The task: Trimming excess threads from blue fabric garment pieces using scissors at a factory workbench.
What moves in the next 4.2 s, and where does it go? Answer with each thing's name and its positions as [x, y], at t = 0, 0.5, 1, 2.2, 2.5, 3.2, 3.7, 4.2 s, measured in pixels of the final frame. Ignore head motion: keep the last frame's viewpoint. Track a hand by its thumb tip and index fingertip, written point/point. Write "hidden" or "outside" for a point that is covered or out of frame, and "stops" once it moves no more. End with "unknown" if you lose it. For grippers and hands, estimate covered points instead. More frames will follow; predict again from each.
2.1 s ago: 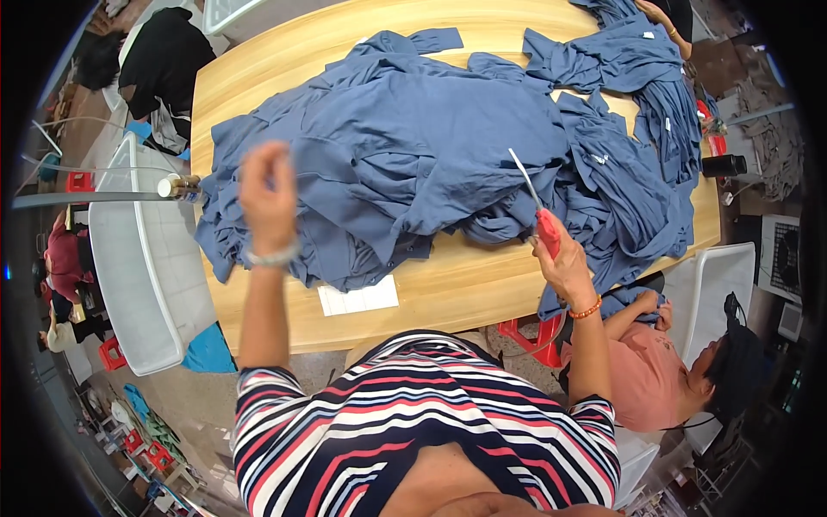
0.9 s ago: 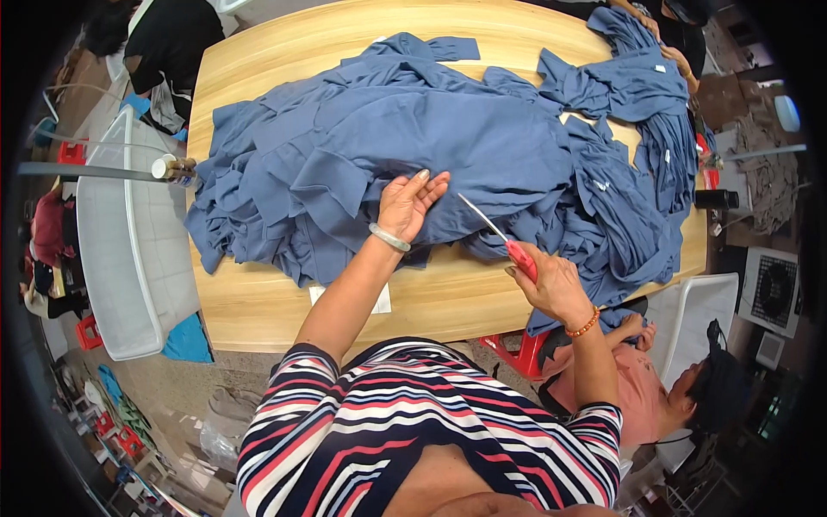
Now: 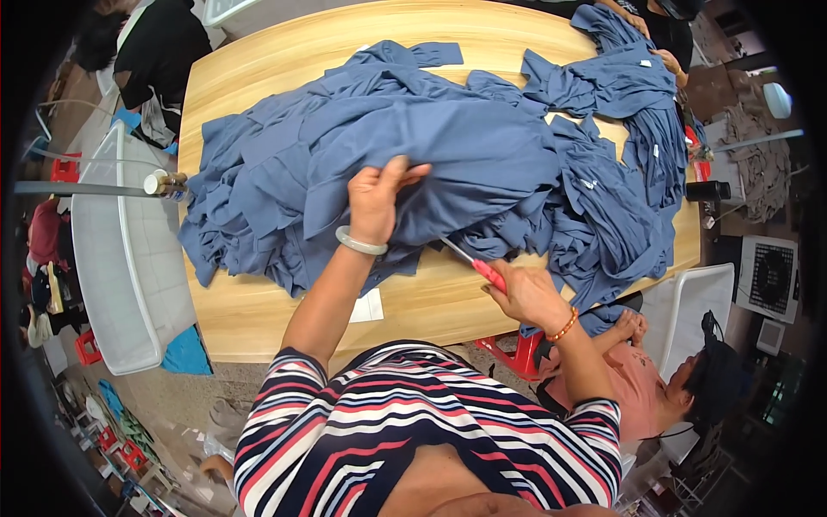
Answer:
red-handled tool with long metal tip: [483, 269] [532, 246] [573, 226] [435, 243] [433, 265] [398, 273] [534, 258] [624, 246]
blue long-sleeved shirt: [433, 162] [635, 201] [602, 220] [602, 220] [602, 220] [602, 220] hidden hidden
blue long-sleeved shirt: hidden [402, 155] [394, 157] [376, 160] [375, 158] [332, 170] [625, 222] [606, 215]
blue long-sleeved shirt: hidden hidden hidden hidden hidden hidden [375, 160] [411, 150]
left hand: [401, 160]/[414, 163] [581, 341]/[593, 328] [321, 180]/[302, 168] [337, 224]/[324, 217] [327, 216]/[330, 227] [336, 212]/[340, 232] [526, 348]/[542, 332] [330, 198]/[335, 175]
right hand: [487, 288]/[491, 268] [637, 262]/[633, 266] [562, 243]/[573, 223] [435, 263]/[432, 232] [438, 286]/[433, 254] [419, 288]/[413, 264] [616, 243]/[601, 245] [605, 254]/[606, 253]

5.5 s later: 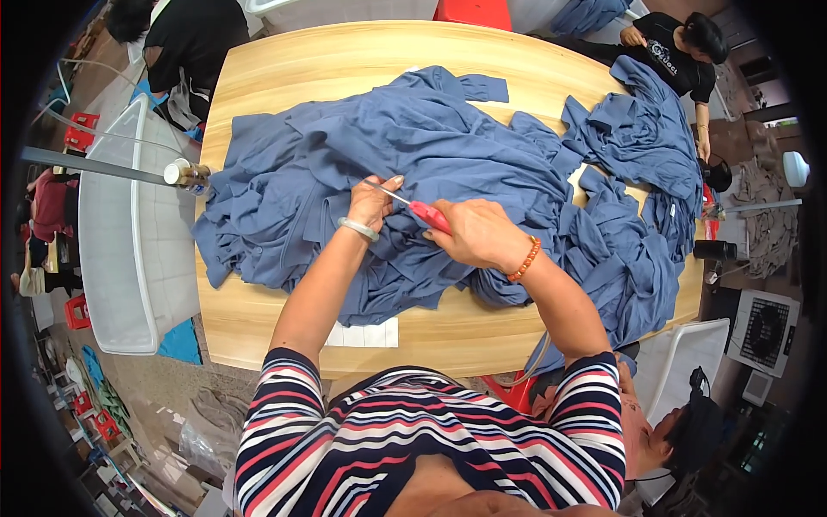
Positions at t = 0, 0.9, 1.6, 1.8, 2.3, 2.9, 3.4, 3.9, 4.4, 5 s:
red-handled tool with long metal tip: [421, 211] [480, 305] [555, 304] [571, 303] [600, 302] [542, 270] [456, 261] [460, 260] [443, 294] [582, 319]
blue long-sleeved shirt: [439, 168] [437, 173] [512, 239] [611, 269] stops
blue long-sleeved shirt: hidden hidden hidden [416, 198] [416, 198] [416, 198] [423, 188] [423, 197] [418, 197] [449, 250]
left hand: [400, 178]/[394, 184] [399, 209]/[405, 211] [537, 412]/[539, 405] [550, 419]/[553, 414] [375, 251]/[376, 218] [294, 132]/[291, 126] [381, 182]/[379, 185] [379, 208]/[366, 198] [383, 226]/[385, 222] [517, 359]/[529, 353]
right hand: [436, 234]/[441, 212] [488, 320]/[491, 297] [476, 312]/[470, 299] [607, 272]/[616, 256] [586, 310]/[595, 299] [533, 283]/[545, 258] [455, 283]/[461, 256] [457, 282]/[462, 258] [449, 314]/[452, 290] [453, 323]/[459, 307]

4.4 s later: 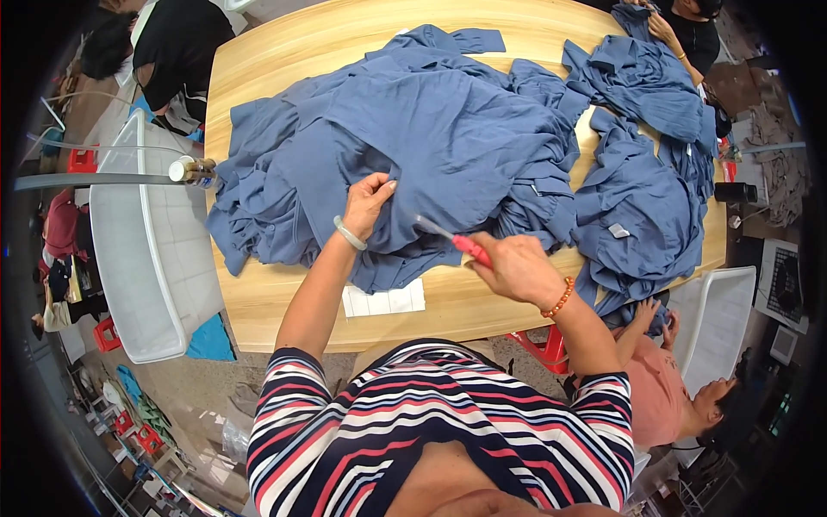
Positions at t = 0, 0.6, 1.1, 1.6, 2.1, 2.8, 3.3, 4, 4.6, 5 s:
red-handled tool with long metal tip: [464, 244] [611, 264] [670, 274] [586, 231] [535, 210] [385, 179] [459, 224] [422, 253] [594, 248] [654, 247]
blue long-sleeved shirt: [426, 149] [461, 187] [660, 206] [635, 214] [635, 214] [635, 214] hidden hidden hidden hidden
blue long-sleeved shirt: hidden hidden [432, 147] [411, 155] [400, 131] [386, 121] [390, 135] [390, 143] [512, 225] [650, 215]
left hand: [395, 185]/[397, 181] [548, 300]/[560, 293] [556, 289]/[567, 273] [327, 189]/[317, 188] [324, 161]/[314, 154] [337, 144]/[336, 152] [365, 201]/[353, 197] [359, 194]/[360, 193] [534, 419]/[532, 409] [506, 247]/[511, 228]
right hand: [472, 265]/[474, 240] [479, 276]/[484, 259] [678, 256]/[678, 263] [579, 244]/[587, 218] [531, 229]/[532, 195] [397, 200]/[398, 172] [461, 243]/[458, 211] [431, 273]/[435, 251] [568, 304]/[570, 292] [641, 245]/[638, 254]

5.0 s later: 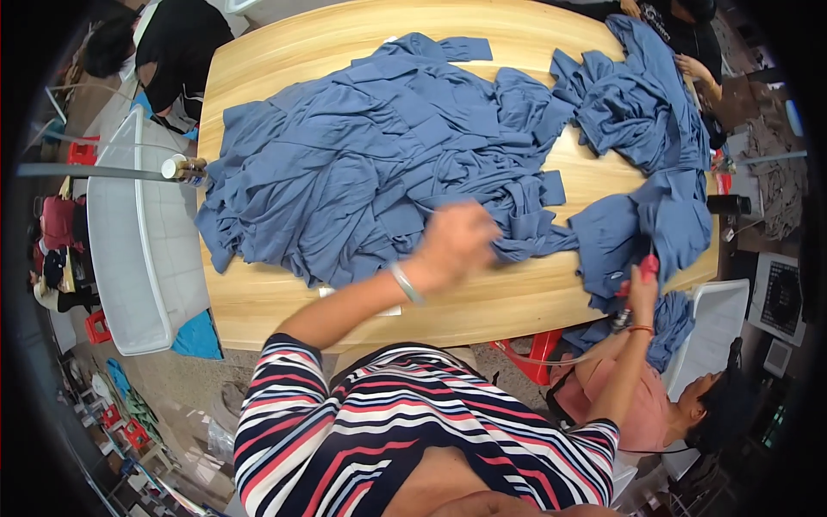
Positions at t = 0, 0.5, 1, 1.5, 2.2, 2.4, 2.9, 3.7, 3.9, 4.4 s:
red-handled tool with long metal tip: [649, 266] [560, 226] [565, 279] [567, 230] [378, 111] [448, 62] [570, 160] [417, 213] [470, 234] [440, 291]
blue long-sleeved shirt: [375, 162] [375, 162] [395, 176] [343, 179] [312, 186] [319, 158] [395, 162] [397, 163] [395, 166] [395, 176]
left hand: [486, 254]/[492, 235] [448, 201]/[465, 160] [475, 272]/[482, 266] [293, 198]/[248, 186] [309, 237]/[309, 227] [305, 224]/[315, 210] [406, 200]/[407, 191] [377, 179]/[375, 184] [399, 217]/[392, 217] [386, 204]/[394, 205]
right hand: [635, 264]/[632, 272] [542, 240]/[567, 216] [546, 290]/[555, 278] [550, 243]/[560, 221] [382, 136]/[391, 113] [455, 87]/[459, 67] [564, 179]/[569, 164] [431, 231]/[439, 215] [475, 253]/[476, 232] [449, 306]/[456, 287]

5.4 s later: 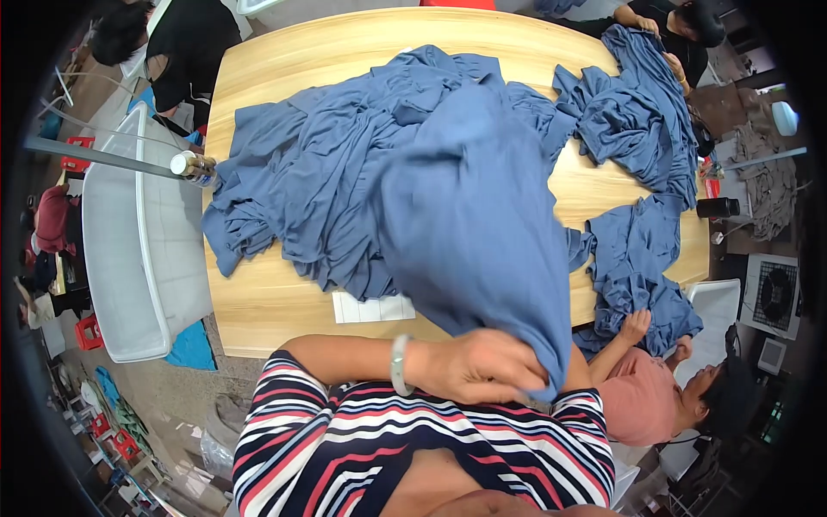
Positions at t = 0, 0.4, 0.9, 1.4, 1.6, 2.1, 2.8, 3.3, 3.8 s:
red-handled tool with long metal tip: hidden hidden [566, 264] [423, 124] [372, 111] [575, 91] [619, 159] [552, 145] [489, 203]
blue long-sleeved shirt: [478, 226] [644, 240] stops
blue long-sleeved shirt: [329, 200] [329, 200] [375, 187] [333, 195] [331, 183] [402, 163] [468, 175] [428, 137] [422, 144]
left hand: [513, 392]/[536, 381] [565, 359]/[581, 352] [320, 242]/[303, 220] [384, 306]/[380, 295] [345, 278]/[332, 262] [354, 262]/[344, 246] [363, 209]/[367, 198] [375, 161]/[376, 151] [409, 159]/[401, 158]
right hand: [474, 274]/[475, 251] [678, 241]/[683, 234] [562, 279]/[577, 259] [416, 149]/[428, 116] [366, 139]/[372, 102] [549, 110]/[555, 88] [605, 170]/[612, 152] [544, 158]/[550, 140] [493, 219]/[495, 198]

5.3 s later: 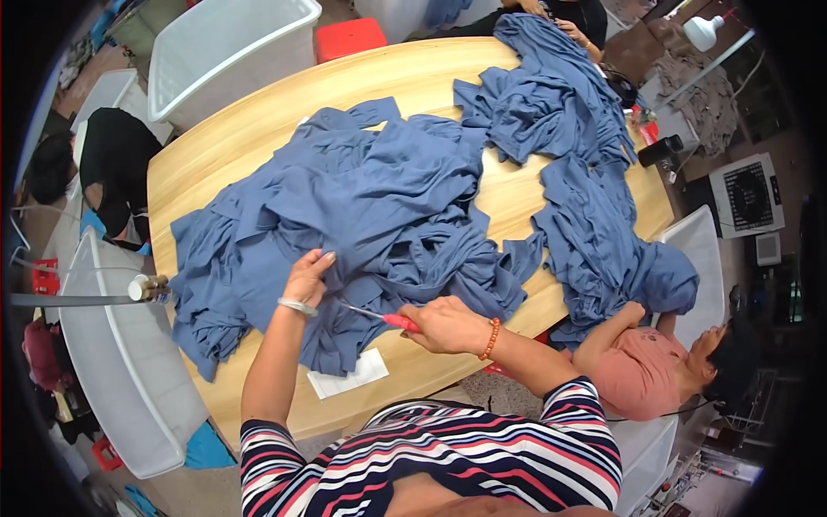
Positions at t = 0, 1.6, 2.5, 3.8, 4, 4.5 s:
red-handled tool with long metal tip: [393, 319] [619, 236] [484, 256] [465, 268] [481, 282] [482, 295]
blue long-sleeved shirt: [355, 207] [583, 200] [569, 221] stops
blue long-sleeved shirt: hidden [300, 288] [287, 278] [198, 257] [455, 178] [415, 238]
left hand: [332, 256]/[331, 255] [491, 330]/[493, 309] [323, 287]/[265, 252] [49, 251]/[59, 203] [491, 186]/[468, 121] [307, 286]/[301, 269]
right hand: [409, 329]/[414, 314] [585, 237]/[593, 220] [482, 272]/[482, 244] [471, 283]/[463, 255] [484, 295]/[478, 267] [486, 309]/[479, 282]

